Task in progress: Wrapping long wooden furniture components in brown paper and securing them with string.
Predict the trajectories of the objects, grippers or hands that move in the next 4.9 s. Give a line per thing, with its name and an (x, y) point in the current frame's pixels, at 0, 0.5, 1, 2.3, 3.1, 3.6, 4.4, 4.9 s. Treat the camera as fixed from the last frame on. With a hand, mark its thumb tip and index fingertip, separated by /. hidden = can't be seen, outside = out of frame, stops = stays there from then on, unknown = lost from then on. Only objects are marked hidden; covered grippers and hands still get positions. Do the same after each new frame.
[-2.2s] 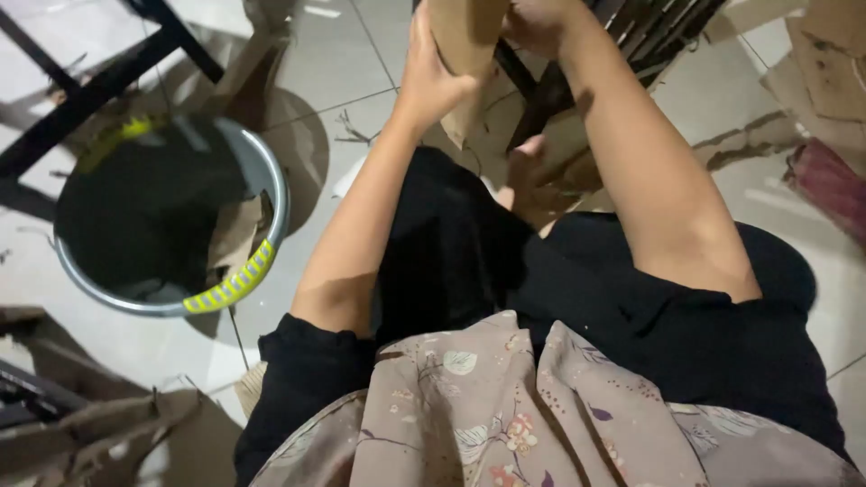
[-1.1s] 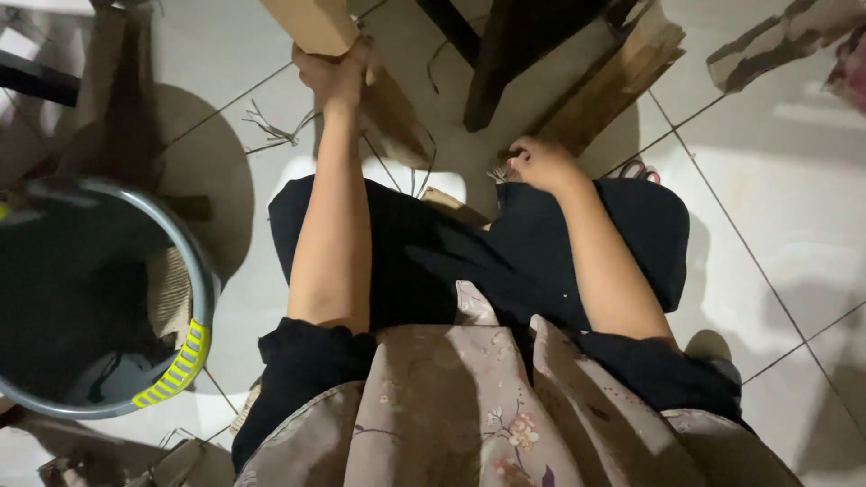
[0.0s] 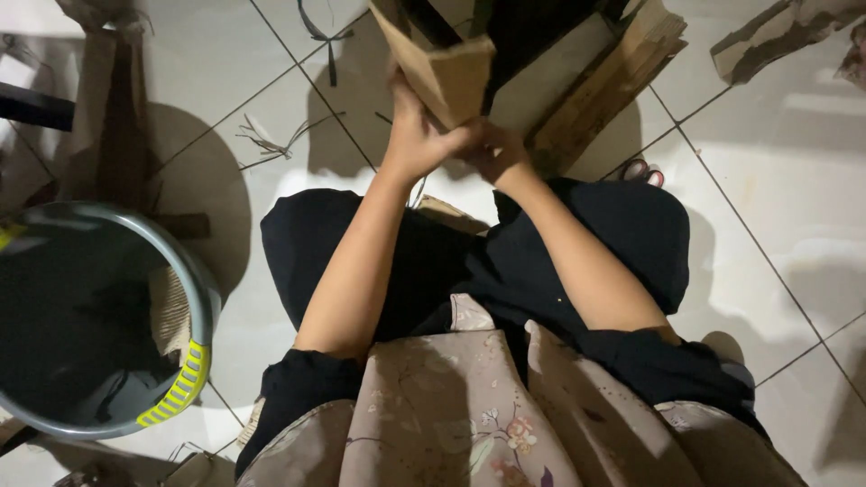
long brown cardboard sheet: (444, 84) (485, 63) (488, 60) (453, 88) (453, 88) (453, 88) (487, 48) (474, 44)
thin dark string: (421, 189) (421, 189) (421, 189) (401, 168) (465, 129) (486, 95) (595, 65) (666, 68)
left hand: (476, 121)/(410, 49) (461, 91)/(439, 19) (474, 99)/(422, 30) (383, 151)/(386, 126) (459, 116)/(460, 118) (448, 94)/(459, 98) (517, 46)/outside (505, 40)/outside
right hand: (459, 156)/(469, 148) (478, 128)/(491, 136) (479, 118)/(506, 102) (417, 173)/(426, 181) (477, 123)/(475, 122) (536, 94)/(534, 108) (604, 54)/(592, 71) (683, 76)/(670, 85)

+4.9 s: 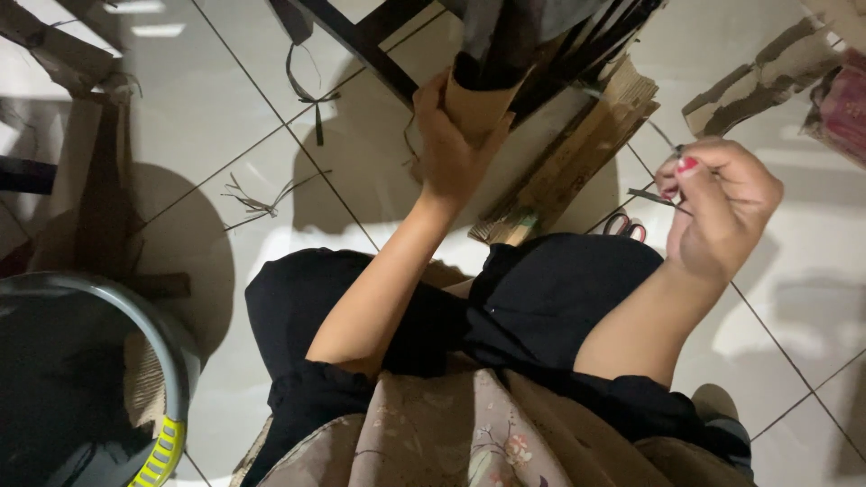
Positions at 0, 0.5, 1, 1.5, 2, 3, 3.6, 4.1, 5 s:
long brown cardboard sheet: (476, 119) (477, 118) (478, 118) (484, 130) (458, 131) (479, 110) (486, 93) stops
thin dark string: (666, 146) (654, 142) (604, 133) (540, 137) (516, 136) (462, 76) (502, 153) (493, 123) (514, 112)
left hand: (506, 115)/(449, 72) (502, 116)/(448, 75) (509, 122)/(448, 76) (468, 109)/(431, 64) (423, 42)/(434, 1) (434, 99)/(457, 101) (492, 191)/(503, 172) (478, 102)/(499, 100) (480, 104)/(507, 97)
right hand: (684, 157)/(672, 165) (669, 159)/(657, 164) (611, 126)/(600, 139) (578, 68)/(586, 100) (565, 59)/(571, 93) (492, 97)/(527, 121) (478, 157)/(479, 144) (510, 138)/(493, 126) (526, 113)/(512, 122)

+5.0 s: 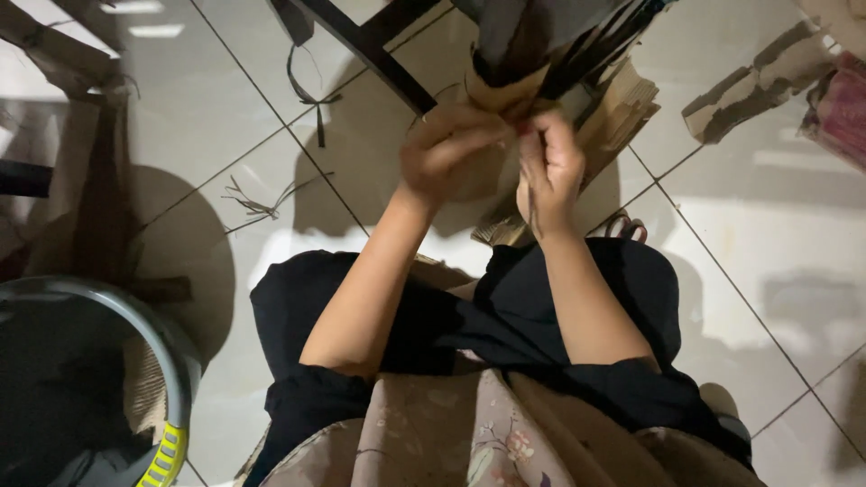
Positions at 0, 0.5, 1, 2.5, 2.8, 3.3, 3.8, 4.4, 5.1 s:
thin dark string: (518, 124) (515, 123) (524, 130) (532, 132) (528, 129) (489, 117) (490, 105) (506, 112) (500, 113)
left hand: (484, 116)/(512, 110) (501, 130)/(511, 128) (498, 128)/(510, 120) (479, 126)/(484, 133) (463, 113)/(473, 126) (443, 94)/(446, 101) (448, 92)/(450, 83) (461, 93)/(481, 111) (493, 114)/(490, 114)
right hand: (528, 124)/(513, 132) (501, 145)/(501, 145) (532, 130)/(535, 120) (556, 124)/(557, 131) (554, 126)/(549, 131) (524, 151)/(521, 176) (521, 116)/(513, 122) (524, 126)/(523, 116) (493, 127)/(528, 95)

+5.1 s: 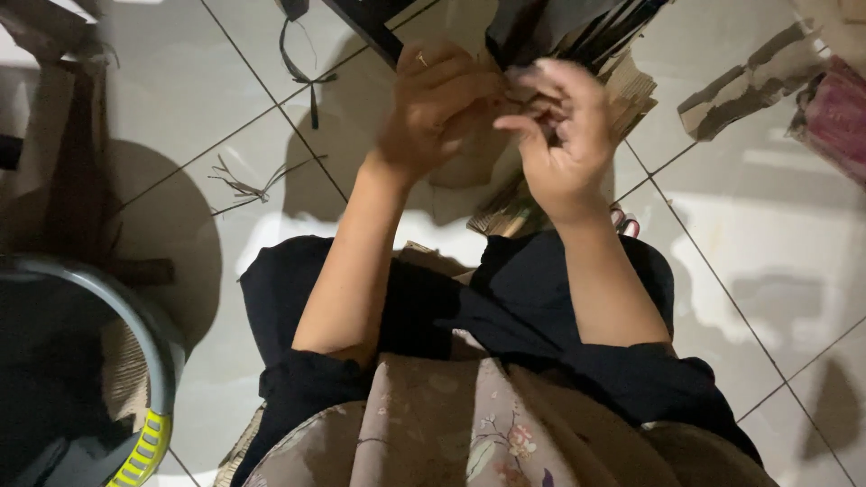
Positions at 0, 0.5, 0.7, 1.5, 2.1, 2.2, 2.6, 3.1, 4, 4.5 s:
thin dark string: (511, 97) (508, 94) (503, 89) (501, 90) (500, 89) (497, 89) hidden hidden hidden (491, 95)
thin dark string: hidden hidden hidden hidden hidden hidden hidden hidden (422, 118) (379, 149)
left hand: (504, 97)/(500, 98) (488, 89)/(494, 92) (491, 81)/(492, 62) (489, 101)/(463, 62) (483, 97)/(474, 84) (474, 93)/(460, 92) (399, 153)/(413, 138) (369, 230)/(373, 207) (372, 213)/(381, 202) (359, 204)/(392, 179)
right hand: (503, 111)/(542, 79) (535, 99)/(520, 109) (523, 101)/(509, 102) (518, 103)/(507, 104) (510, 99)/(505, 96) (523, 100)/(514, 98) (528, 154)/(532, 139) (471, 264)/(465, 271) (400, 172)/(420, 139) (394, 234)/(391, 204)

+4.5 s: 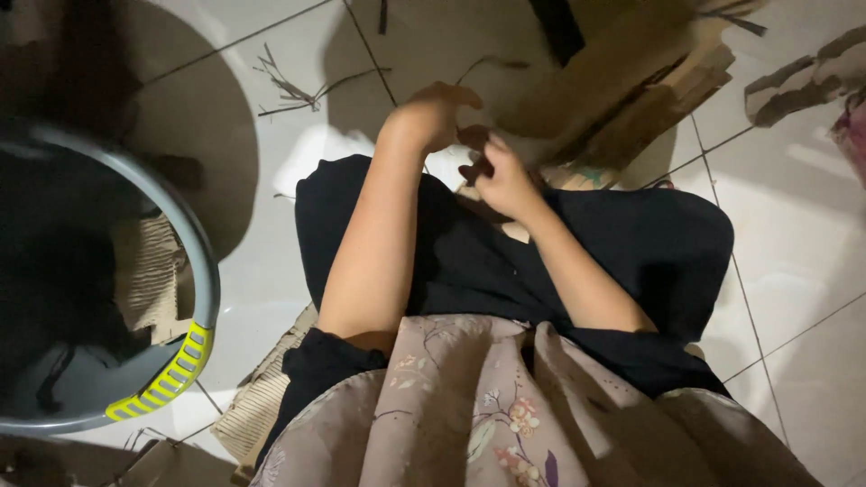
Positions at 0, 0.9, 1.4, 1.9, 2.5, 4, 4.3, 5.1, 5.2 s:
thin dark string: (476, 66) (623, 113) (701, 107) (753, 119) (765, 117) (675, 22) (640, 45) (562, 97) (569, 108)
left hand: (442, 127)/(478, 105) (566, 91)/(568, 108) (576, 81)/(575, 44) (565, 61)/(565, 40) (569, 71)/(578, 48) outside outside/(531, 4) (552, 96)/(551, 102) (571, 107)/(570, 112)
right hand: (463, 168)/(465, 134) (663, 134)/(656, 139) (717, 127)/(713, 124) (768, 143)/(763, 141) (778, 139)/(776, 135) (697, 32)/(681, 47) (676, 61)/(660, 58) (574, 82)/(592, 79) (559, 82)/(577, 84)

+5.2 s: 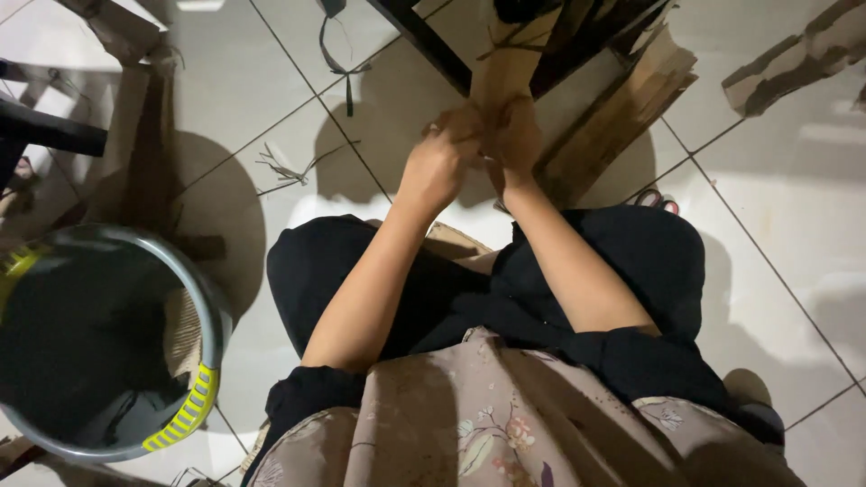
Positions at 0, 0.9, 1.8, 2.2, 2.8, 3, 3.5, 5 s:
thin dark string: (487, 143) hidden (515, 124) (511, 125) (513, 120) (509, 119) (485, 124) (476, 112)
left hand: (471, 143)/(479, 147) (495, 142)/(498, 154) (496, 114)/(504, 108) (505, 115)/(498, 113) (491, 115)/(502, 109) (489, 114)/(494, 106) (471, 139)/(477, 130) (479, 135)/(471, 114)
right hand: (483, 123)/(501, 121) (498, 113)/(502, 127) (523, 138)/(519, 141) (503, 147)/(491, 146) (519, 126)/(509, 125) (529, 127)/(505, 123) (514, 131)/(501, 133) (504, 127)/(492, 129)

